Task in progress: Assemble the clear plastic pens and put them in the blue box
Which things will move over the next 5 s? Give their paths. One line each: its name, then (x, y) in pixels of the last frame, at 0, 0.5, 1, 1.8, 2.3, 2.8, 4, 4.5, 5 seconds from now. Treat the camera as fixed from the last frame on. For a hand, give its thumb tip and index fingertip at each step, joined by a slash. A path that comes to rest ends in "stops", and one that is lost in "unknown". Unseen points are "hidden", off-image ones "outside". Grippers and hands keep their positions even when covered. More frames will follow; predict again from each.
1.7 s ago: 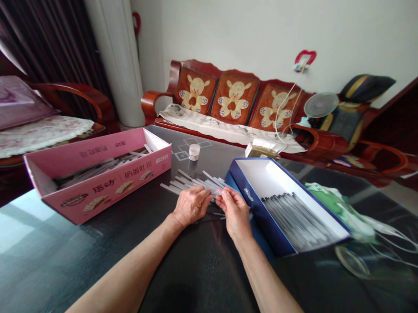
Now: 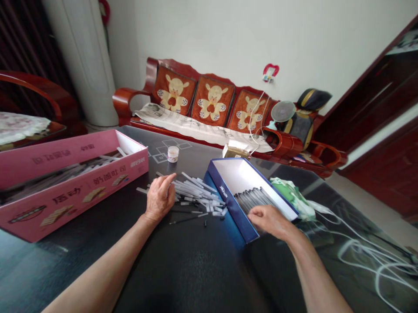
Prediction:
clear plastic pen barrel: hidden hidden (165, 182) (161, 195) (163, 194) (182, 186) (194, 191) (188, 189) (190, 191)
thin black pen refill: (183, 221) (183, 221) (183, 221) (180, 220) (194, 192) (209, 186) hidden hidden hidden
small black pen tip: (205, 223) (205, 223) (205, 223) (205, 223) (205, 223) hidden hidden hidden (196, 194)
left hand: (172, 184)/(175, 175) (160, 180)/(164, 172) (167, 180)/(169, 177) (167, 174)/(169, 170) (172, 175)/(175, 172) (185, 191)/(188, 186) (191, 198)/(197, 190) stops
right hand: (250, 215)/(251, 221) (204, 198)/(201, 197) (203, 194)/(201, 195) (193, 212)/(190, 214) (201, 194)/(200, 193) (214, 185)/(210, 183) (209, 186)/(207, 187) (205, 223)/(205, 227) (198, 193)/(197, 190)

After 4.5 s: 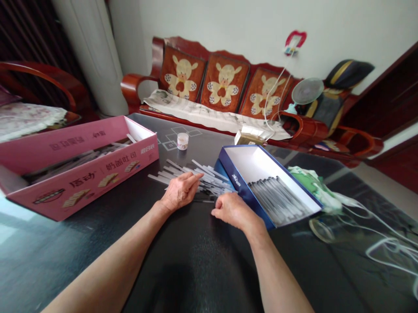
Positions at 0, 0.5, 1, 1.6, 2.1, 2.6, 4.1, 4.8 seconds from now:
clear plastic pen barrel: (199, 177) (202, 179) (204, 182) (205, 184) (206, 185) (206, 184) (188, 170) (187, 166)
left hand: (199, 184)/(205, 175) (200, 185)/(206, 178) (201, 187)/(207, 181) (203, 187)/(205, 186) (204, 188)/(205, 186) (203, 188)/(205, 186) (192, 169)/(195, 173) (186, 171)/(189, 164)
right hand: (217, 211)/(217, 216) (210, 181)/(209, 178) (207, 183)/(206, 179) (208, 184)/(206, 185) (211, 183)/(210, 192) (211, 183)/(209, 189) (193, 189)/(189, 199) (202, 190)/(200, 189)

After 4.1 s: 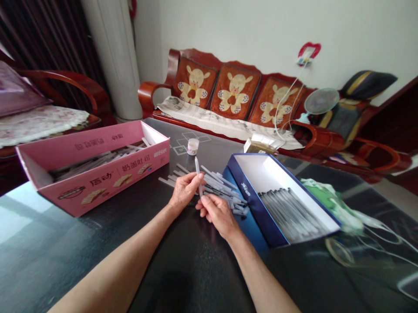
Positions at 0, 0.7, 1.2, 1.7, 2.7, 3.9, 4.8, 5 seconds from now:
clear plastic pen barrel: (199, 176) (197, 172) (198, 174) (200, 174) (213, 187) (212, 186) (283, 218) hidden
clear pen cap: hidden hidden (202, 200) (207, 191) (219, 184) hidden hidden hidden
left hand: (203, 175)/(205, 179) (196, 177)/(199, 170) (197, 179)/(201, 172) (198, 179)/(202, 173) (210, 192)/(213, 188) (211, 192)/(211, 181) (193, 177)/(195, 167) (182, 174)/(185, 168)
right hand: (202, 196)/(198, 205) (210, 197)/(209, 196) (206, 201)/(202, 198) (211, 193)/(207, 191) (221, 185)/(221, 180) (216, 192)/(213, 188) (280, 209)/(278, 209) (252, 200)/(247, 198)

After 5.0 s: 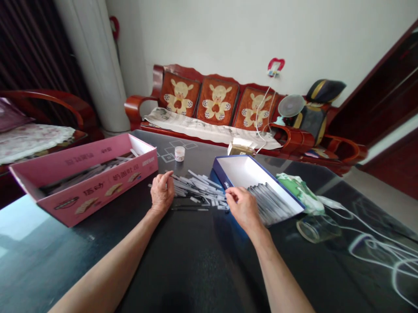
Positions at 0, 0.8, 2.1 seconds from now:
left hand: (170, 178)/(173, 173) (171, 187)/(173, 182) (178, 193)/(179, 188)
right hand: (230, 193)/(227, 193) (188, 175)/(187, 175) (199, 181)/(196, 177)

